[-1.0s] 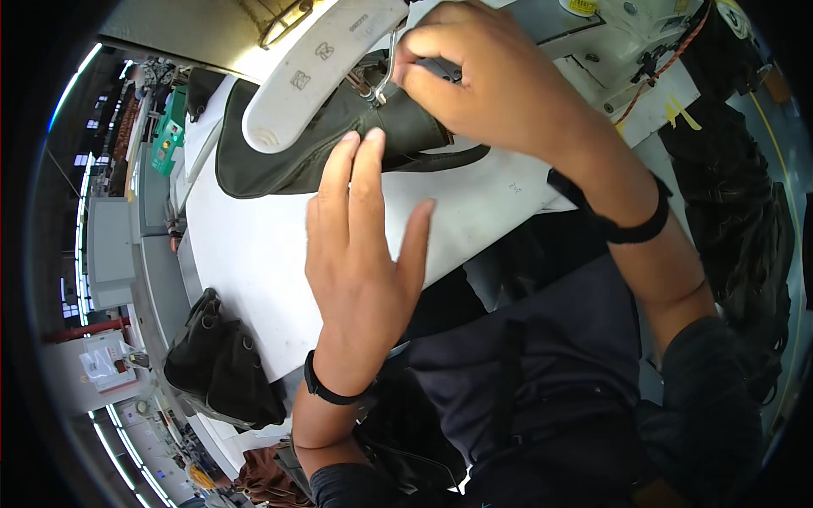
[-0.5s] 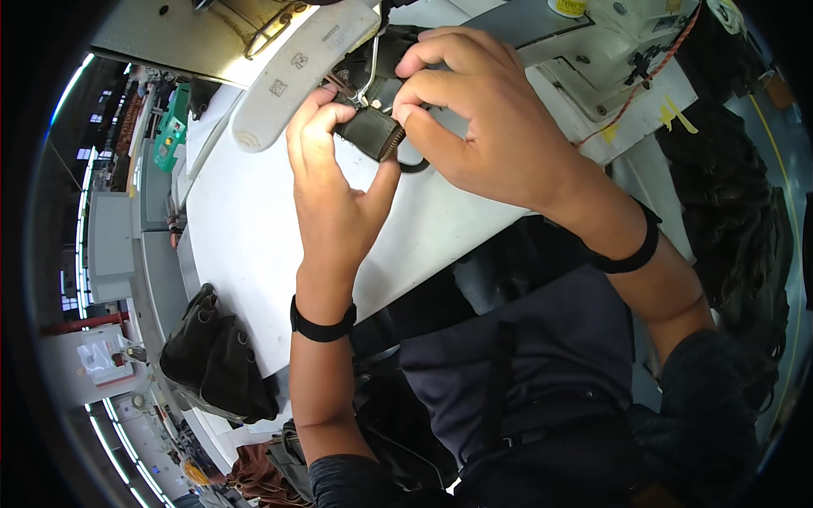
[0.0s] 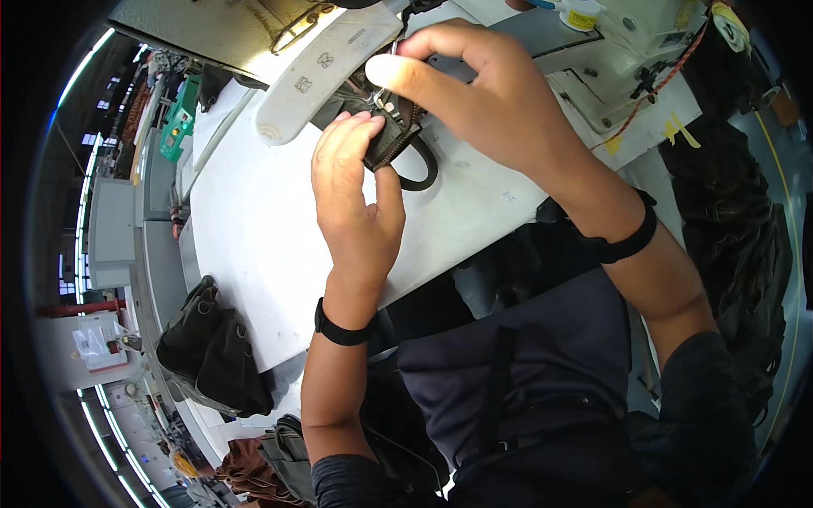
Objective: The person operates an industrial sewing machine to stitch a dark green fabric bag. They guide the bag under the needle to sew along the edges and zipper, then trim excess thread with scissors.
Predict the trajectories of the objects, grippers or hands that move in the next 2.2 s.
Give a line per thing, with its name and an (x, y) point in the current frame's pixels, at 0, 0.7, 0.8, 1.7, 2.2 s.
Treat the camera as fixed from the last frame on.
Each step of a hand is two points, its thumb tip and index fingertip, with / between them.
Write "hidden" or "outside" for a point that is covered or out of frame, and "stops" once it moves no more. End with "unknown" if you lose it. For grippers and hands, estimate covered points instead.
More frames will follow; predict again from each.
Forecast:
left hand: (379, 163)/(378, 123) (379, 153)/(380, 122) (383, 154)/(385, 126) (388, 160)/(374, 124) (355, 119)/(358, 68)
right hand: (385, 77)/(401, 84) (418, 97)/(433, 89) (426, 101)/(441, 93) unknown

